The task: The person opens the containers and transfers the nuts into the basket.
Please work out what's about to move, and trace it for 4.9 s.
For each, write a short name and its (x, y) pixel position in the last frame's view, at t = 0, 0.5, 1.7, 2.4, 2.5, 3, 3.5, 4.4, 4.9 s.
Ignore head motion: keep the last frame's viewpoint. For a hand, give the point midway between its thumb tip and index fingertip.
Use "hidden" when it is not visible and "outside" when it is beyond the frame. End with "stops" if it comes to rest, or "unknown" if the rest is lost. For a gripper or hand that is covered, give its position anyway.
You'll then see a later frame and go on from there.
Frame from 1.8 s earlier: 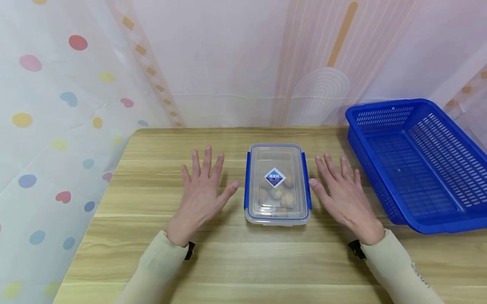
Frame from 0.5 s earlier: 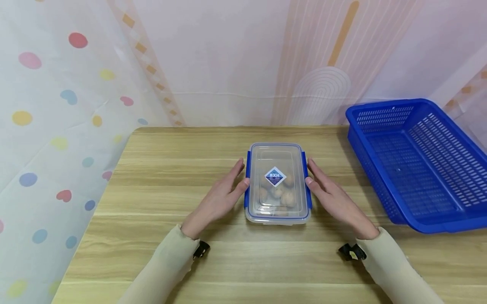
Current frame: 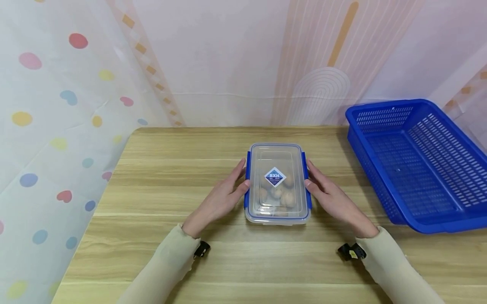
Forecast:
left hand: (237, 168) (240, 170) (246, 171) (246, 172) unknown

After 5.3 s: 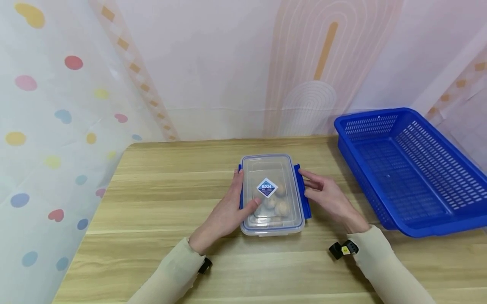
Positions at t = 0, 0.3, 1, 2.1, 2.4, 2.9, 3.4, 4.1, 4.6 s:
right hand: (289, 179) (292, 181) (294, 182) (273, 184) stops

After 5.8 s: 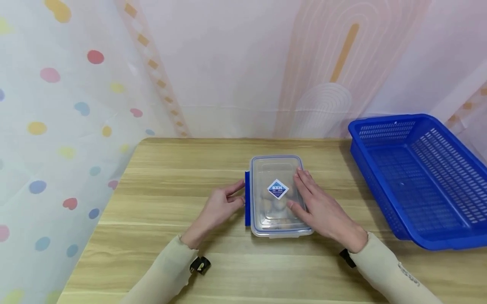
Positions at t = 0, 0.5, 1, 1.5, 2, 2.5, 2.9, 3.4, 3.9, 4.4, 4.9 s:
clear plastic lid with blue rim and diamond label: (279, 194) (279, 194) (279, 194) (280, 194) (280, 193) (279, 191) (276, 190) (269, 188) (255, 188) (237, 189) (224, 189)
left hand: (234, 189) (236, 185) (238, 184) (245, 186) (248, 186) (246, 184) (240, 182) (230, 182) (215, 181) (198, 178) (184, 184)
right hand: (281, 188) (284, 183) (294, 184) (291, 188) (291, 189) (290, 187) (288, 187) (281, 186) (266, 185) (252, 184) (240, 184)

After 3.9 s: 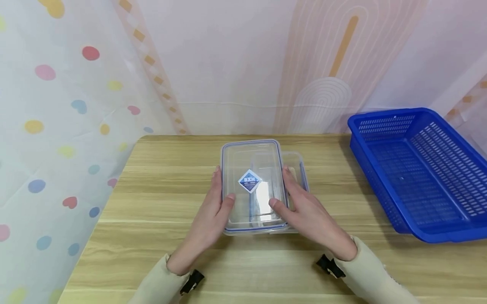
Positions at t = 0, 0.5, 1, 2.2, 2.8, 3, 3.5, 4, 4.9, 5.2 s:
clear plastic lid with blue rim and diamond label: (254, 185) (236, 186) (223, 187) (193, 194) (194, 197) (195, 198) stops
left hand: (214, 179) (197, 176) (183, 182) (156, 187) (159, 190) (161, 192) (163, 196) stops
right hand: (266, 181) (251, 181) (240, 181) (208, 193) (208, 197) stops

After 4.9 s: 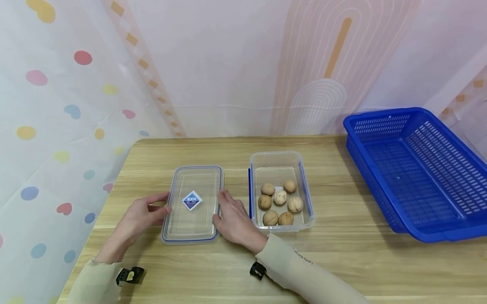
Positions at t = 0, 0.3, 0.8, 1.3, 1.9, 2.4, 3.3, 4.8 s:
left hand: (161, 201) (160, 200) (157, 199) (153, 195) (167, 192) (186, 192) (224, 193) (247, 193)
right hand: (207, 201) (206, 201) (197, 211) (198, 212) (214, 211) (236, 204) (260, 195) (258, 181)

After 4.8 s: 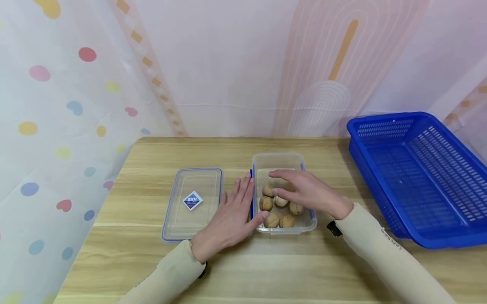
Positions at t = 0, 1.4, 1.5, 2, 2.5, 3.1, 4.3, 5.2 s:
light brown walnut: (269, 191) (268, 190) (268, 190) (268, 191) (268, 186) (272, 183) (300, 179) (346, 182)
right hand: (259, 181) (256, 187) (256, 187) (255, 189) (255, 183) (259, 181) (290, 178) (336, 184)

